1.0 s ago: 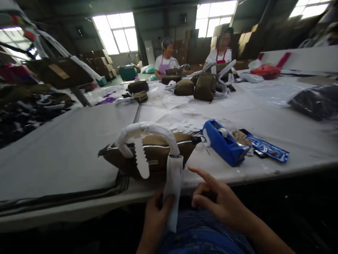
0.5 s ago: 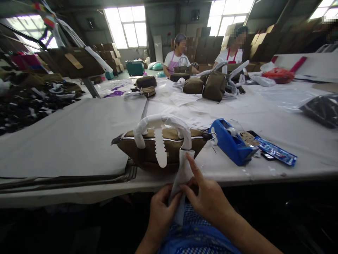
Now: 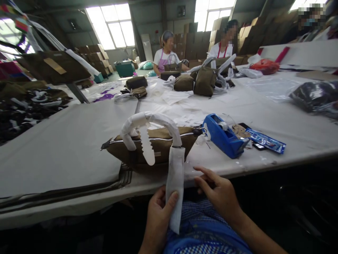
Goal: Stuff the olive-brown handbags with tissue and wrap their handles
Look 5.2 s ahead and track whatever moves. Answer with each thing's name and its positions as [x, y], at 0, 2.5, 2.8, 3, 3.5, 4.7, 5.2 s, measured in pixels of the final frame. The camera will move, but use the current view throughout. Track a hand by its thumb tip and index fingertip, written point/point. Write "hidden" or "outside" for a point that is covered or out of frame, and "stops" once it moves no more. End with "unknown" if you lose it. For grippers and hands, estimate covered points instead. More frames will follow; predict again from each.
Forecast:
olive-brown handbag with wrapped handles: [152, 148] [165, 141] [165, 141] [165, 141] [165, 141] hidden [164, 136]
brown cardboard hang tag: hidden [291, 117] [219, 173] hidden hidden hidden hidden
right hand: [194, 179]/[193, 166] [284, 115]/[275, 117] [221, 178]/[213, 181] [209, 195]/[196, 183] [187, 166]/[185, 168] unknown

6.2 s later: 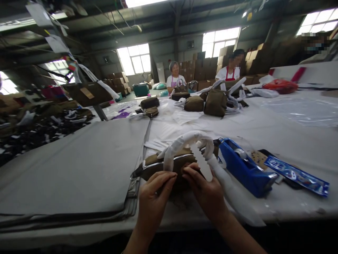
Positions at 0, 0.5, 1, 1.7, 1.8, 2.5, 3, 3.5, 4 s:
left hand: [174, 180]/[177, 176] [174, 180]/[179, 176] [175, 180]/[179, 176] [173, 182]/[178, 180] [172, 182]/[178, 182] [170, 184]/[176, 186] stops
right hand: [187, 176]/[185, 169] [185, 169]/[185, 165] [184, 170]/[183, 171] [182, 177]/[183, 172] [182, 176]/[183, 172] [181, 178]/[181, 175] [180, 178]/[178, 178] [181, 179]/[177, 178] [180, 180]/[176, 180]

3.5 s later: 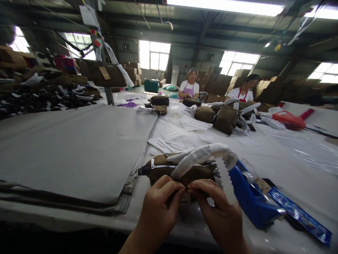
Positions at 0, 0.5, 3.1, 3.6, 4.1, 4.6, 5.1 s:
olive-brown handbag with wrapped handles: [182, 175] [181, 176] hidden hidden [276, 109] stops
olive-brown handbag with wrapped handles: [160, 109] [160, 109] [160, 109] [161, 108] [183, 93] [196, 186] [219, 180]
brown cardboard hang tag: [186, 198] [183, 201] hidden hidden [268, 143] [268, 143] hidden
left hand: [181, 189]/[187, 193] [182, 190]/[187, 195] [160, 108]/[158, 108] [153, 105]/[151, 105] [179, 61]/[174, 71] [247, 118]/[224, 127] [219, 121]/[216, 129]

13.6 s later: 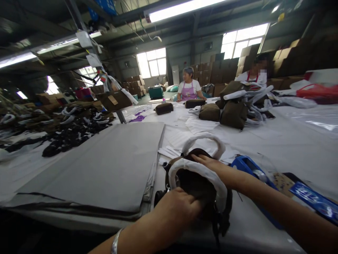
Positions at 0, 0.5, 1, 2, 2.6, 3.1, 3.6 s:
left hand: [196, 212]/[198, 208] [139, 174]/[136, 167] [130, 171]/[127, 171] [127, 172]/[125, 175] [125, 172]/[123, 174] [125, 172]/[122, 175] [108, 170]/[109, 174]

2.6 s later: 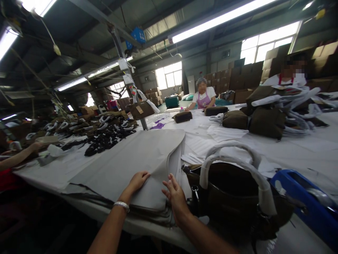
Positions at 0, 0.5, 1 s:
left hand: [152, 175]/[150, 177] [152, 175]/[149, 178] [140, 171]/[140, 175]
right hand: [168, 179]/[170, 174] [161, 179]/[160, 177] [159, 178]/[162, 173]

